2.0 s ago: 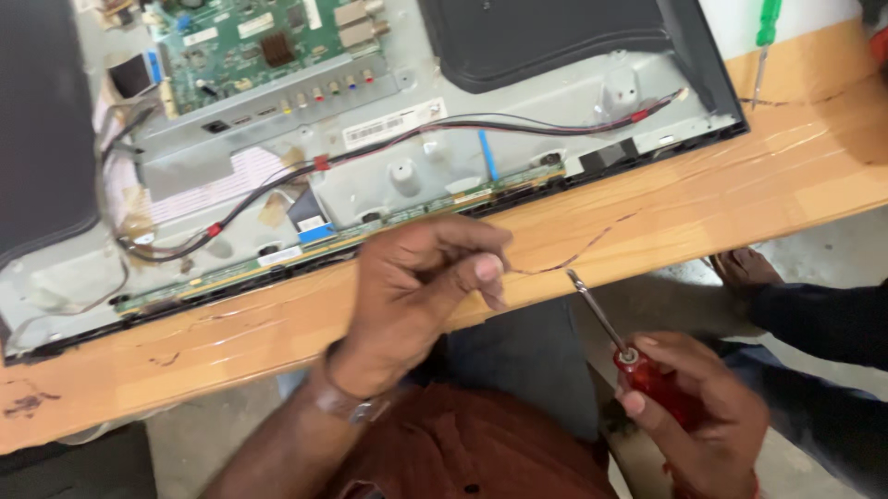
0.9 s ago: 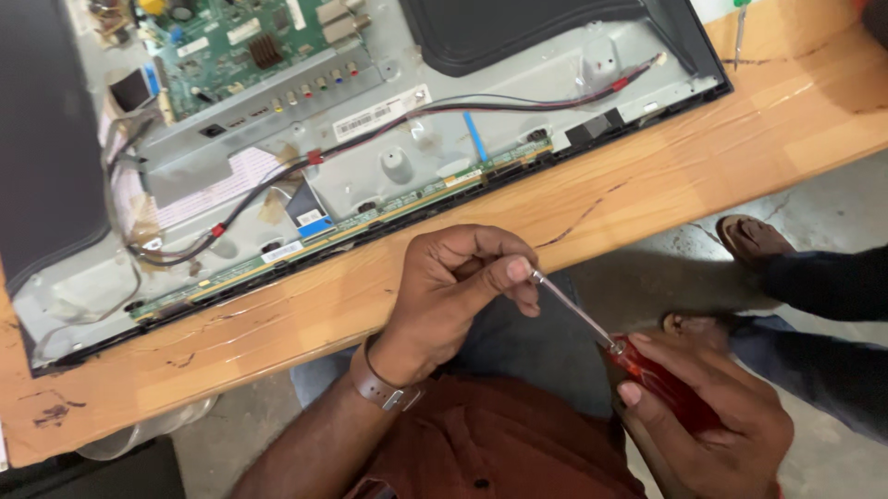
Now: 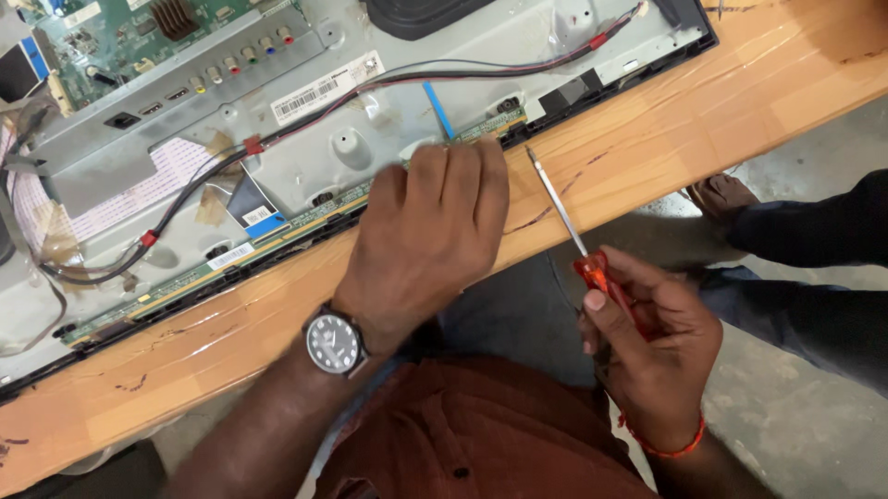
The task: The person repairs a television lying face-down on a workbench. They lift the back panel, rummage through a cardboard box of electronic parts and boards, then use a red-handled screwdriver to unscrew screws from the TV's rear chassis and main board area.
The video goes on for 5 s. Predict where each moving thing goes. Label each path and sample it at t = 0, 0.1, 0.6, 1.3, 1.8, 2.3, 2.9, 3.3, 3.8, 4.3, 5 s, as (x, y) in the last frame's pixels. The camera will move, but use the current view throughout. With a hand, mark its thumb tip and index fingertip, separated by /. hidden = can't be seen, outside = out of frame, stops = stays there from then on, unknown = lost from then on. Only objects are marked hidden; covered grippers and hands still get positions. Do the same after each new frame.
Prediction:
red-handled screwdriver: (588, 263) (589, 259) (585, 250) (577, 252) (580, 249) (584, 249) (584, 229) (589, 230) (598, 228) (598, 225) (597, 235)
small screw: (529, 150) (531, 145) hidden hidden hidden hidden (533, 131) (534, 131) (542, 128) stops
left hand: (473, 182)/(480, 136) (472, 173)/(479, 123) (476, 150)/(519, 110) (484, 156)/(520, 110) (488, 153)/(522, 105) (490, 156)/(525, 112) (585, 288)/(594, 247) (591, 275)/(599, 248) (607, 269)/(606, 247) (602, 261)/(621, 229) (604, 263)/(610, 237)
right hand: (592, 297)/(604, 253) (593, 294)/(607, 252) (589, 285)/(598, 246) (576, 283)/(590, 245) (575, 285)/(598, 245) (627, 258)/(601, 253) (629, 264)/(607, 284) (656, 292)/(621, 276) (658, 307)/(625, 298) (660, 331)/(646, 304) (682, 339)/(624, 327)

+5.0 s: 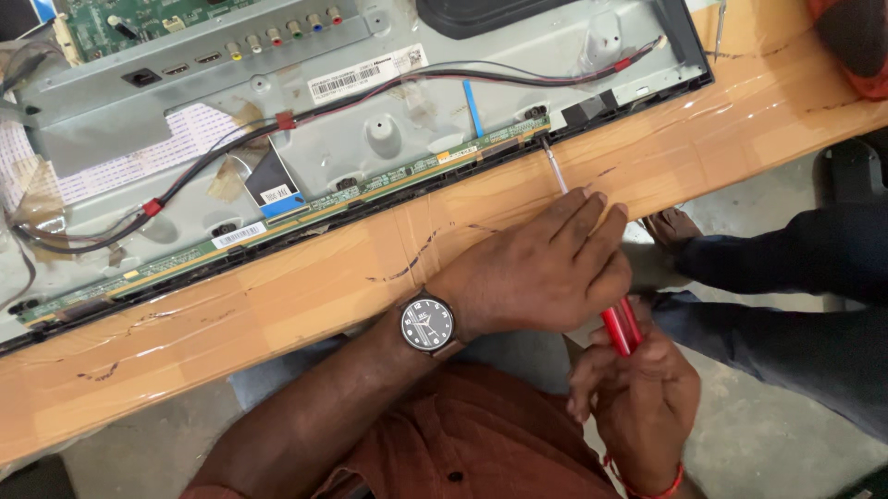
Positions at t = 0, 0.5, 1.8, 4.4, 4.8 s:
red-handled screwdriver: (588, 245) (594, 239) (602, 238) (591, 264) (596, 288)
left hand: (595, 270)/(602, 246) (601, 270)/(621, 239) (595, 271)/(611, 236) unknown
right hand: (660, 343)/(606, 332) (646, 337)/(617, 312) (667, 313)/(608, 297) (621, 319)/(606, 278) (627, 347)/(608, 296)

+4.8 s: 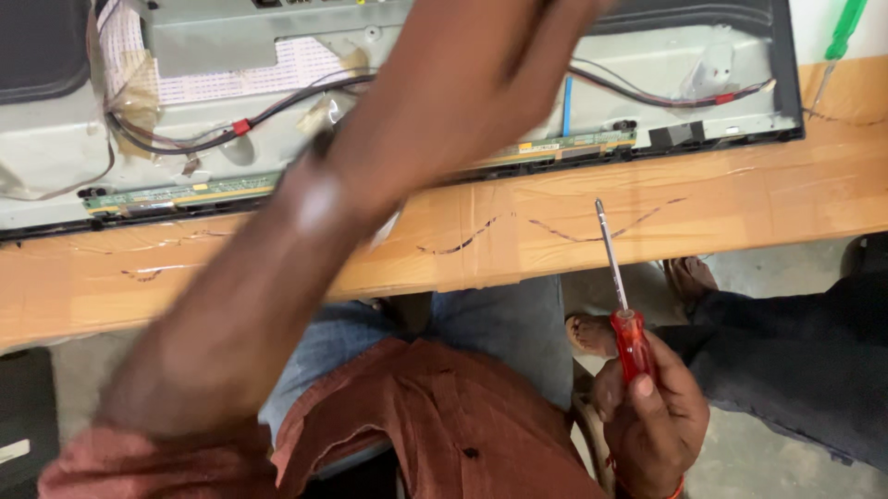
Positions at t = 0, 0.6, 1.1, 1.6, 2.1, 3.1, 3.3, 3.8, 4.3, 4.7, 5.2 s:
red-handled screwdriver: (626, 315) (545, 330) (545, 331) (550, 328) (560, 311) (545, 286) (542, 285) (539, 273) (553, 289) (568, 288) (561, 289)
small screw: hidden hidden (479, 222) (502, 222) (530, 194) (528, 172) (529, 170) (529, 162) (532, 162) (541, 171) (552, 176)
left hand: (588, 6)/(571, 8) (436, 205)/(459, 216) (454, 214)/(478, 225) (482, 218)/(503, 224) (543, 254)/(539, 270) (544, 242)/(537, 268) (547, 246)/(533, 270) (547, 225)/(527, 241) (552, 333)/(572, 316) (554, 324)/(590, 300) (571, 321)/(581, 290)
right hand: (646, 379)/(635, 326) (575, 397)/(569, 339) (573, 399)/(568, 343) (576, 392)/(571, 340) (577, 376)/(571, 327) (569, 347)/(532, 310) (575, 337)/(517, 319) (534, 355)/(566, 327) (587, 346)/(561, 316) (571, 376)/(604, 361) (611, 375)/(549, 395)

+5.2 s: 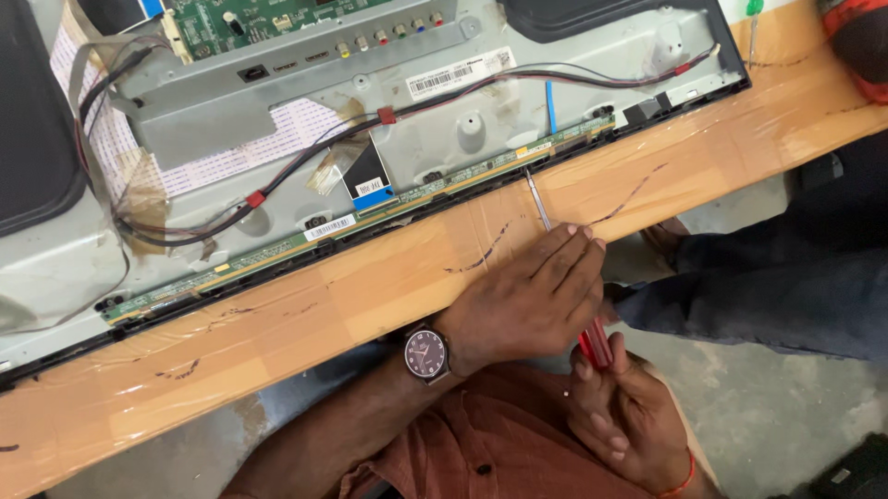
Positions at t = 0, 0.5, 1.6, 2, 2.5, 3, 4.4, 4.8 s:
red-handled screwdriver: (566, 272) (574, 272) (571, 261) (573, 261) (577, 259) (581, 261) (559, 266) (562, 266)
left hand: (587, 299)/(589, 268) (575, 290)/(595, 255) (579, 281)/(599, 246) (583, 276)/(599, 245) (584, 279)/(599, 248) (587, 273)/(602, 246) outside unknown
right hand: (632, 339)/(582, 373) (635, 343)/(589, 336) (616, 329)/(589, 316) (621, 323)/(597, 305) (631, 301)/(599, 332) (633, 288)/(591, 301) (589, 283)/(550, 281) (592, 279)/(553, 277)

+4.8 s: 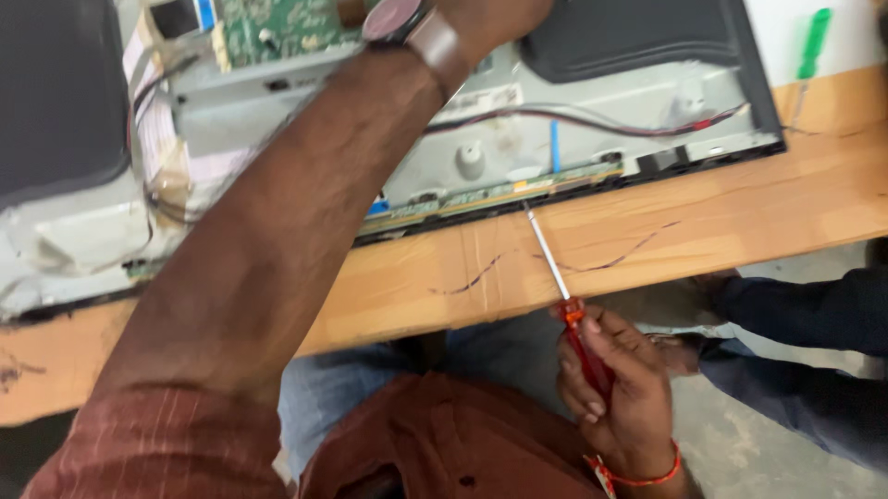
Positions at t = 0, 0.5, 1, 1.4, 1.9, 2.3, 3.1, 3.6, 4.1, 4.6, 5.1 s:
red-handled screwdriver: (570, 304) (575, 296) (584, 284) (535, 348) (430, 385) (431, 376) (428, 383) (418, 385) (437, 369) (431, 357) (417, 337)
small screw: hidden hidden hidden hidden (313, 320) (311, 310) (319, 323) (333, 315) (402, 248) hidden hidden
right hand: (599, 323)/(561, 313) (609, 315)/(566, 307) (617, 301)/(575, 297) (559, 375)/(529, 354) (458, 411)/(433, 384) (454, 402)/(431, 380) (452, 405)/(426, 384) (442, 402)/(411, 391) (459, 392)/(425, 378) (453, 384)/(423, 366) (438, 362)/(409, 350)

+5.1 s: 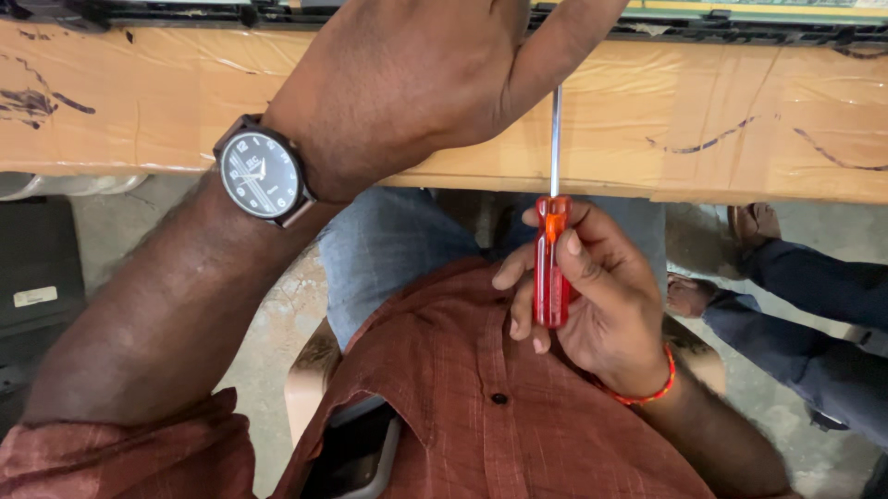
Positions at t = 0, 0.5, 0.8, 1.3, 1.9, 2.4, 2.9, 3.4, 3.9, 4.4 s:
red-handled screwdriver: (554, 202) (554, 192) (555, 192) (564, 187) (546, 188) (539, 188) (537, 181) (547, 170) (537, 182) (534, 183)
left hand: (471, 36)/outside (488, 49)/outside (482, 43)/outside (487, 30)/outside (497, 47)/outside (526, 124)/(591, 81) (507, 207)/(539, 174) (514, 193)/(543, 160) (524, 217)/(553, 184) (541, 211)/(558, 192)
right hand: (580, 236)/(533, 216) (578, 227)/(535, 206) (573, 224)/(537, 203) (561, 230)/(544, 221) (546, 221)/(525, 230) (572, 210)/(510, 227) (564, 227)/(517, 249) (535, 275)/(508, 253) (551, 266)/(510, 255) (532, 287)/(513, 262)

